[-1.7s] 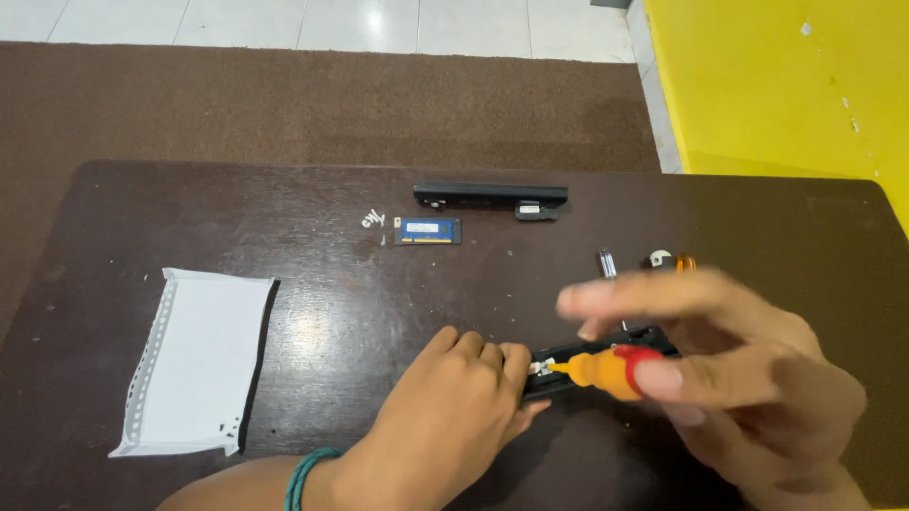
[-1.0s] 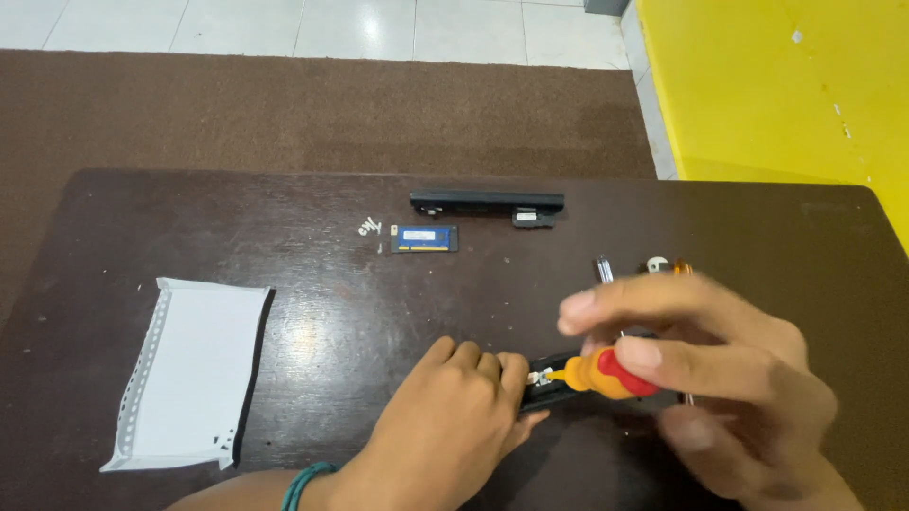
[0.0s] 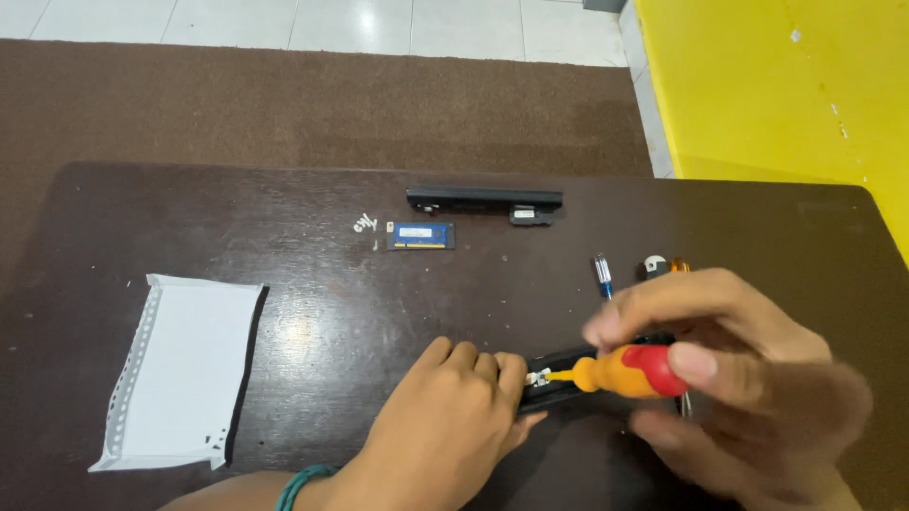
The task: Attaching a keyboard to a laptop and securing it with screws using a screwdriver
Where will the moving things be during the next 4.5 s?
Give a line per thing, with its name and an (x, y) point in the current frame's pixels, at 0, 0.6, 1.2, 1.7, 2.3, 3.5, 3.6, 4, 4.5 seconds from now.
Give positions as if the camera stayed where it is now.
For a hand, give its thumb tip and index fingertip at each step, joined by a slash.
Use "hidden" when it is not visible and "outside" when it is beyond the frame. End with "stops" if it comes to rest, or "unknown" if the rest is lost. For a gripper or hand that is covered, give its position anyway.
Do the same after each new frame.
orange screwdriver with red cap: (619, 372) (614, 387) (610, 365) (669, 284) (620, 281) (612, 294) (609, 297) (592, 300) (739, 224)
black laptop: (537, 385) (537, 386) (536, 386) (524, 390) (571, 367) (562, 376) (559, 378) (575, 374) (570, 399)
left hand: (546, 419)/(493, 388) (549, 420)/(492, 390) (544, 419)/(493, 386) (537, 421)/(491, 385) (171, 440)/(194, 428) (187, 416)/(182, 417) (210, 404)/(209, 394) (564, 368)/(566, 358) (549, 351)/(542, 339)
right hand: (637, 409)/(679, 360) (584, 399)/(617, 397) (614, 384)/(648, 371) (664, 368)/(602, 321) (624, 387)/(601, 338) (621, 395)/(587, 348) (616, 399)/(583, 347) (590, 415)/(570, 339) (744, 242)/(721, 168)

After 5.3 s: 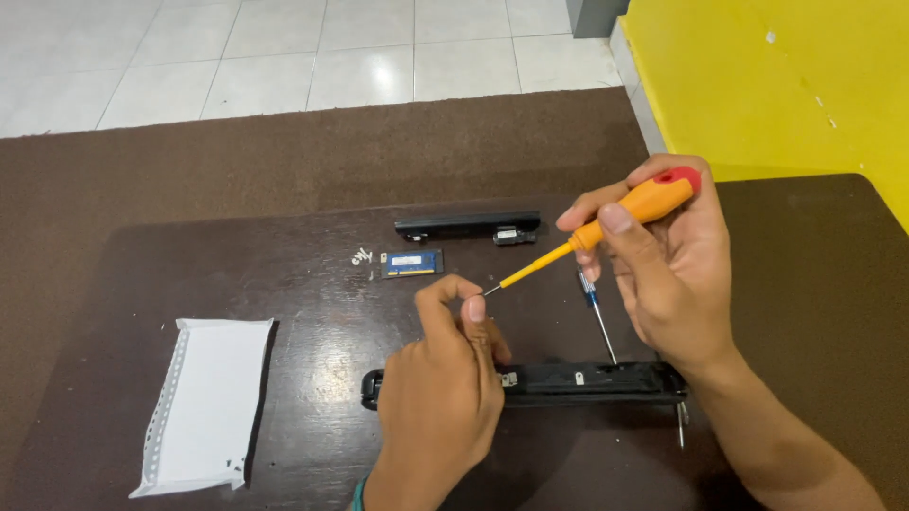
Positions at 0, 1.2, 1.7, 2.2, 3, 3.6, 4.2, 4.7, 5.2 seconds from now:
orange screwdriver with red cap: (611, 223) (631, 215) (704, 300) (720, 387) (695, 403) (615, 373) (617, 332) (619, 348) (629, 343)
black laptop: (525, 385) (528, 383) (566, 386) (574, 391) (574, 387) stops
small black screw: (481, 295) (498, 281) (583, 355) hidden hidden hidden hidden hidden hidden
left hand: (480, 311)/(477, 302) (487, 314)/(468, 275) (560, 418)/(547, 372) (594, 426)/(546, 392) (590, 419)/(543, 391) stops
right hand: (611, 213)/(634, 193) (639, 199)/(657, 175) (726, 295)/(734, 241) (757, 339)/(652, 395) (622, 402)/(634, 390) (604, 401)/(639, 366) (676, 351)/(651, 312) (663, 365)/(655, 324) (621, 373)/(647, 327)

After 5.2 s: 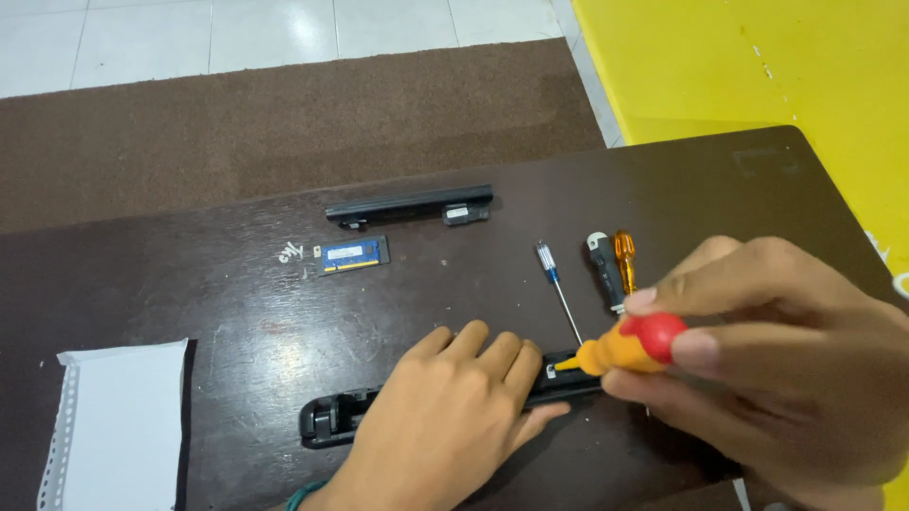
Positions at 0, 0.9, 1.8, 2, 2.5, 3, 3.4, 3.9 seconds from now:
orange screwdriver with red cap: (619, 351) (602, 358) (618, 341) (617, 352) (613, 359) (608, 331) (599, 319) (612, 345)
right hand: (609, 381)/(643, 335) (601, 393)/(616, 327) (617, 379)/(660, 297) (610, 403)/(652, 326) (587, 401)/(643, 311) (588, 358)/(598, 302) (595, 371)/(623, 308) (612, 389)/(633, 291)

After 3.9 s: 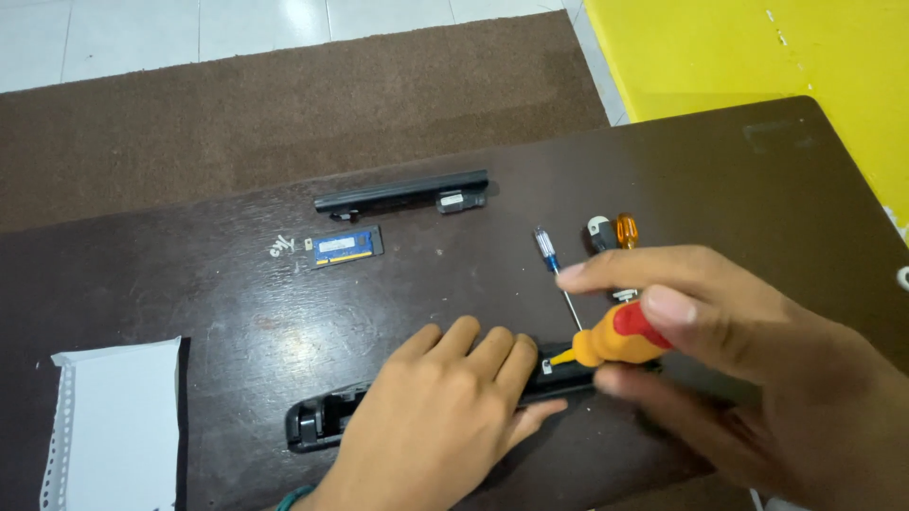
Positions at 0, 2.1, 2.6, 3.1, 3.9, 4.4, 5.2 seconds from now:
orange screwdriver with red cap: (611, 339) hidden hidden (568, 216) (564, 263) (558, 292) (557, 301)
black laptop: (535, 380) (480, 394) stops
small black screw: hidden hidden hidden hidden (400, 299) (429, 291) (429, 300)
left hand: (568, 407)/(513, 374) outside outside outside/(92, 504) (393, 313)/(391, 310) (422, 306)/(426, 282) (429, 311)/(428, 285)

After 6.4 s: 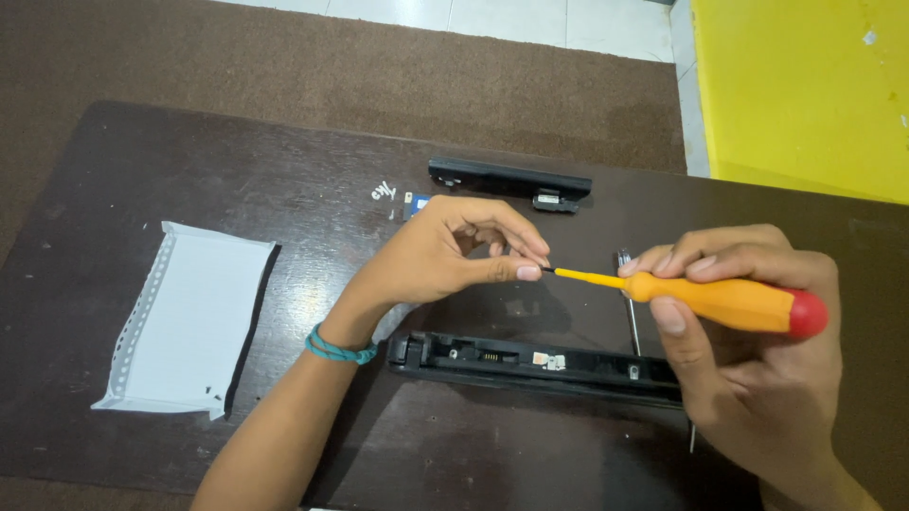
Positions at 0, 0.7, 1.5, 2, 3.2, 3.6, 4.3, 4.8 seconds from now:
orange screwdriver with red cap: (696, 298) (695, 305) (690, 304) (691, 305) (695, 308) (660, 398) (552, 424) (532, 429)
black laptop: (554, 370) (554, 370) (554, 370) (554, 370) (554, 370) (559, 398) (567, 376) (562, 366)
left hand: (539, 278)/(549, 254) (539, 284)/(548, 264) (539, 287)/(546, 266) (538, 293)/(544, 267) (358, 445)/(456, 273) (471, 421)/(455, 362) (472, 406)/(459, 365) (476, 419)/(455, 361)
right hand: (664, 302)/(710, 273) (663, 313)/(706, 285) (658, 312)/(700, 284) (658, 316)/(705, 284) (678, 309)/(709, 283) (678, 387)/(632, 378) (591, 406)/(529, 407) (574, 445)/(514, 395)

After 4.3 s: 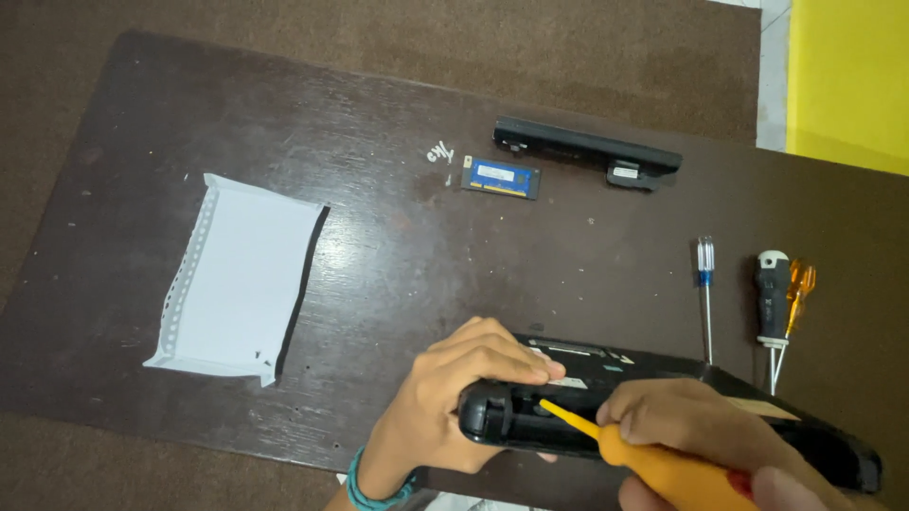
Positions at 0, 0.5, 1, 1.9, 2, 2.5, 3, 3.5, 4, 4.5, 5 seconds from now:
orange screwdriver with red cap: (656, 466) (631, 468) (571, 399) (610, 453) (594, 448) (610, 426) (624, 448) (615, 434) (617, 420) (618, 413) (611, 422)
black laptop: (660, 397) (658, 389) (506, 363) (660, 383) (502, 369) (666, 378) (679, 383) (523, 370) (683, 382) (680, 370) (662, 381)
left hand: (556, 428)/(544, 383) (564, 446)/(544, 380) (551, 407)/(534, 346) (564, 418)/(541, 354) (561, 416)/(539, 354) (563, 421)/(539, 348) (572, 423)/(547, 358) (571, 420)/(546, 359) (570, 424)/(546, 358) (568, 419)/(543, 358) (564, 409)/(542, 345)
right hand: (717, 459)/(622, 435) (684, 494)/(610, 425) (570, 444)/(576, 385) (657, 493)/(636, 484) (640, 492)/(627, 480) (588, 449)/(629, 429) (667, 501)/(664, 452) (625, 483)/(659, 439) (609, 449)/(665, 421) (653, 458)/(663, 416) (601, 442)/(640, 407)

